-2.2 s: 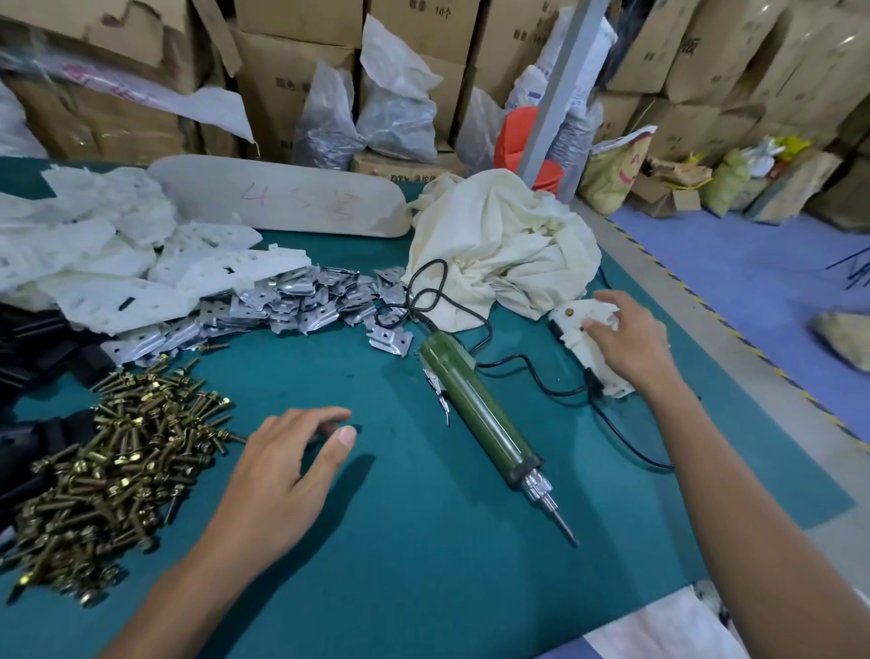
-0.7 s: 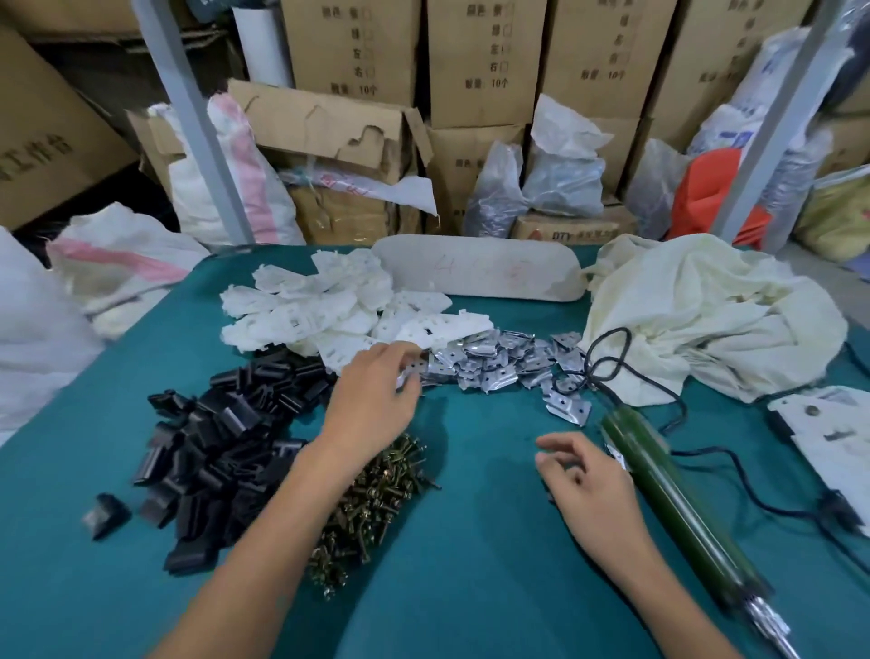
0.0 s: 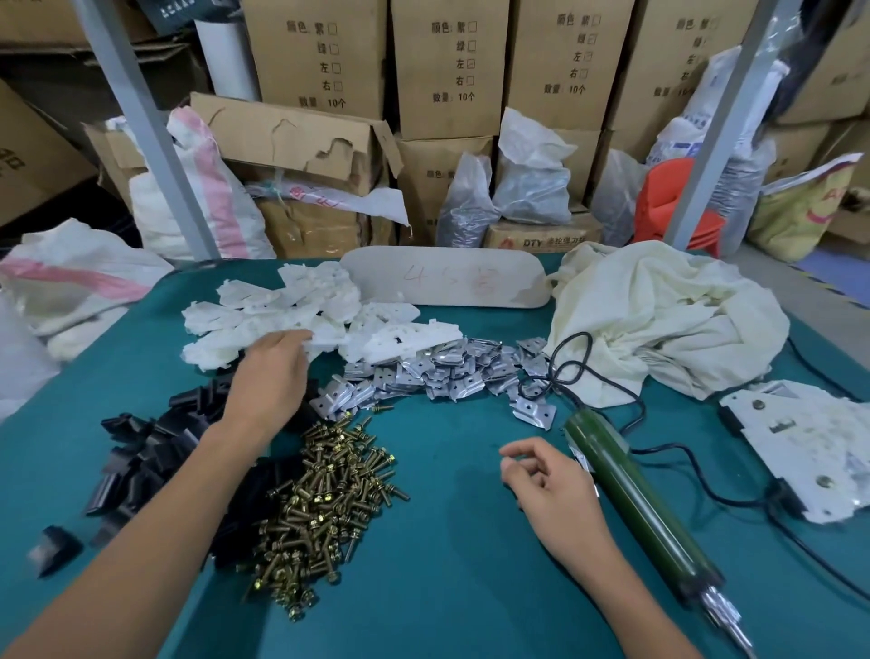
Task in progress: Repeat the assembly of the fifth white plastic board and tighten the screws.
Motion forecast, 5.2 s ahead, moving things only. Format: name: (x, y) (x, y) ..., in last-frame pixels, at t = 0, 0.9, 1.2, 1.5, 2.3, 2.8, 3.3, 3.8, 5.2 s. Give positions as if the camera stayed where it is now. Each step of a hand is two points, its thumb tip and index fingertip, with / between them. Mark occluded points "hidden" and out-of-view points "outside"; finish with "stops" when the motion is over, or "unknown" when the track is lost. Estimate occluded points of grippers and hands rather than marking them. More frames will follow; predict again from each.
white plastic board: (318, 337) (434, 402) (491, 483) (494, 536) (480, 559) stops
left hand: (295, 352)/(303, 333) (407, 410)/(409, 394) (461, 516)/(473, 501) (453, 566)/(476, 562) (270, 403)/(242, 371) (274, 406)/(281, 402) (290, 388)/(300, 384) (518, 500)/(524, 435) (456, 449)/(436, 424)
right hand: (504, 463)/(500, 463) (502, 463)/(500, 465) (532, 432)/(500, 443) (494, 472)/(492, 449) (496, 464)/(493, 453) (500, 464)/(495, 457) (499, 463)/(495, 458) (491, 474)/(488, 463) (533, 452)/(520, 445)

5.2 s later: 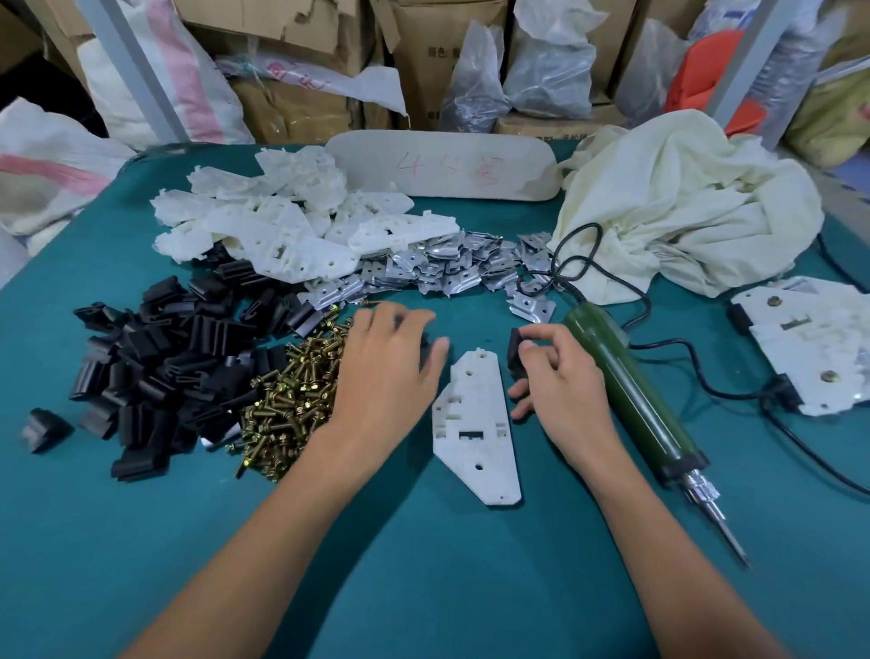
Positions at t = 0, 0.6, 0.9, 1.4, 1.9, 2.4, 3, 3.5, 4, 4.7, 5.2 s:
white plastic board: (474, 429) (475, 414) (474, 415) (472, 417) (472, 430) (473, 424) (467, 410) (460, 405) (471, 412) (478, 420) (478, 420)
black plastic clip: (517, 351) (512, 358) (491, 359) (489, 360) (495, 367) (496, 361) (481, 348) (475, 345) (487, 354) (505, 369) (505, 369)
black plastic clip: (424, 348) (401, 344) (401, 344) (401, 344) (401, 344) (406, 317) (527, 443) (499, 450) (499, 460) (513, 461) (513, 461)
left hand: (447, 341)/(427, 317) (501, 394)/(466, 347) (499, 394)/(467, 348) (491, 376)/(468, 348) (491, 379)/(459, 335) (493, 380)/(466, 344) (481, 369)/(455, 345) (475, 365)/(450, 341) (483, 373)/(455, 341) (474, 283)/(475, 245) (468, 283)/(478, 233)
right hand: (528, 345)/(515, 338) (522, 357)/(494, 342) (499, 351)/(497, 338) (494, 353)/(496, 339) (405, 322)/(382, 305) (406, 314)/(402, 304) (531, 434)/(524, 422) (504, 443)/(498, 432) (503, 453)/(504, 451) (522, 340)/(519, 358) (523, 338)/(519, 353)

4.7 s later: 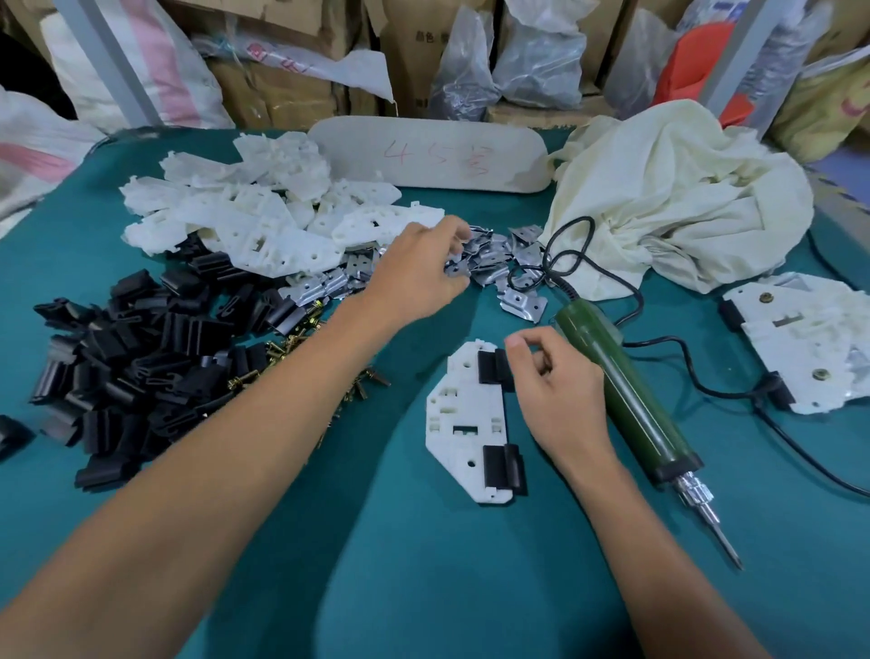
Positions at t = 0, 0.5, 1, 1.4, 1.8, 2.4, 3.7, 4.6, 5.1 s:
black plastic clip: (495, 368) (495, 368) (495, 368) (495, 368) (495, 368) (500, 360) hidden (509, 344) (506, 344)
silver metal bracket: hidden (443, 271) (433, 290) (435, 292) (464, 355) (471, 358) (470, 361) (483, 342) (477, 345)
left hand: (464, 278)/(464, 239) (458, 278)/(467, 226) (429, 290)/(445, 247) (436, 309)/(451, 257) (469, 380)/(478, 311) (486, 391)/(486, 314) (480, 391)/(475, 321) (477, 357)/(483, 365) (459, 358)/(483, 362)
right hand: (514, 339)/(511, 356) (515, 336)/(510, 352) (516, 336)/(511, 352) (526, 336)/(516, 352) (523, 341)/(507, 341) (503, 353)/(490, 341) (491, 357)/(494, 338) (509, 345)/(506, 324) (503, 347)/(505, 325)

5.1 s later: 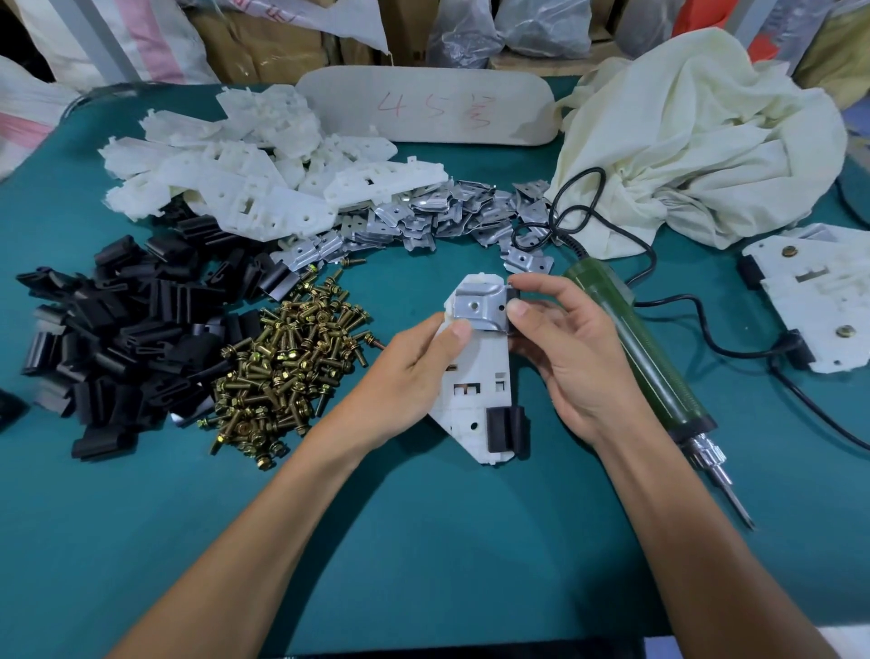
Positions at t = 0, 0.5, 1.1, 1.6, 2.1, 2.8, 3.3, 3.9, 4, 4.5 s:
white plastic board: (472, 374) (472, 374) (473, 390) stops
black plastic clip: (511, 306) (512, 306) (500, 319) (498, 330) stops
silver metal bracket: (480, 307) (480, 306) (471, 326) stops
silver metal bracket: (527, 261) (527, 261) (527, 261) (531, 264) (474, 254) (427, 301) (394, 364) (398, 349) (400, 348) (464, 414)
left hand: (461, 320)/(486, 326) (454, 312)/(499, 299) (442, 282)/(440, 287) (513, 246)/(491, 267) (453, 240)/(446, 256) (424, 318)/(421, 291) (397, 363)/(372, 351) (410, 372)/(372, 335) (407, 367)/(378, 329) (467, 437)/(434, 397)
right hand: (507, 308)/(509, 285) (512, 306)/(508, 280) (498, 317)/(493, 301) (513, 305)/(504, 298) (510, 306)/(501, 302) (532, 311)/(521, 308) (555, 384)/(541, 387) stops

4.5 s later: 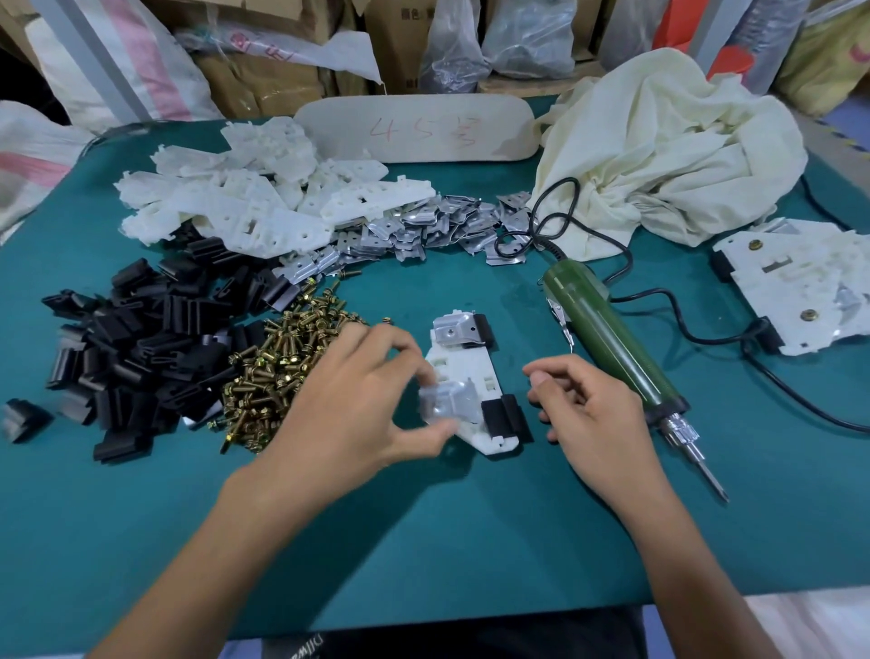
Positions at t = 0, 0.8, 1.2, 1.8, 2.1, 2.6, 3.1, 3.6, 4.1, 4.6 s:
white plastic board: (469, 382) (472, 381) (452, 316) (438, 304) (437, 303) (432, 314) (431, 316) (431, 313) (468, 295) (470, 399)
black plastic clip: (484, 329) (475, 330) (484, 255) (465, 251) (465, 249) (469, 269) (467, 271) (461, 269) (430, 338) (406, 437)
black plastic clip: (506, 417) hidden hidden (485, 339) (483, 340) (470, 339) (469, 339) (473, 330) (518, 300) (516, 433)
silver metal bracket: (457, 329) (447, 334) (453, 253) (442, 251) (442, 249) (447, 270) (445, 272) (440, 272) hidden hidden
silver metal bracket: (450, 402) (487, 416) (471, 361) (458, 339) (452, 341) (433, 337) (432, 339) (436, 333) hidden hidden
left hand: (454, 424)/(424, 390) (500, 442)/(463, 402) (462, 389)/(449, 337) (457, 356)/(435, 323) (450, 360)/(434, 322) (409, 329)/(424, 303) (408, 334)/(423, 309) (407, 329)/(419, 307) (409, 301)/(411, 281) (455, 349)/(461, 351)
right hand: (538, 376)/(525, 376) (506, 402)/(501, 395) (491, 359)/(491, 322) (483, 336)/(475, 317) (478, 337)/(472, 316) (472, 362)/(462, 316) (477, 355)/(463, 314) (475, 346)/(463, 308) (549, 277)/(504, 302) (525, 301)/(495, 298)

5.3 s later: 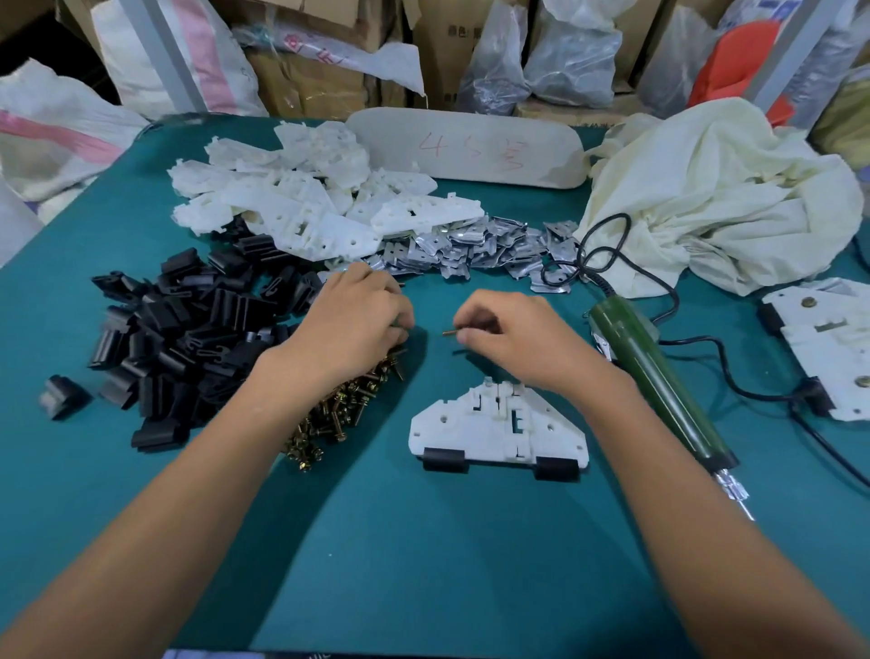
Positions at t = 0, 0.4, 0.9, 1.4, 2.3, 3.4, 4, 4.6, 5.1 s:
brass screw: (453, 332) (563, 400) (565, 419) (553, 422) stops
brass screw: hidden (438, 384) (439, 407) (444, 412) (444, 413) hidden hidden hidden hidden
green electric screwdriver: (663, 386) (663, 386) (663, 386) (663, 386) (663, 386) (662, 386) (782, 276) (736, 236) (552, 211)
left hand: (407, 327)/(412, 319) (442, 393)/(443, 381) (441, 413)/(450, 400) (450, 418)/(456, 413) (455, 422)/(458, 382) (480, 359)/(490, 363) (525, 474)/(508, 362) stops
right hand: (461, 333)/(457, 329) (569, 407)/(570, 388) (567, 425)/(570, 410) (555, 432)/(547, 414) (550, 433)/(547, 418) (637, 389)/(671, 368) (754, 265)/(695, 292) (643, 249)/(633, 266) (481, 270)/(535, 262)

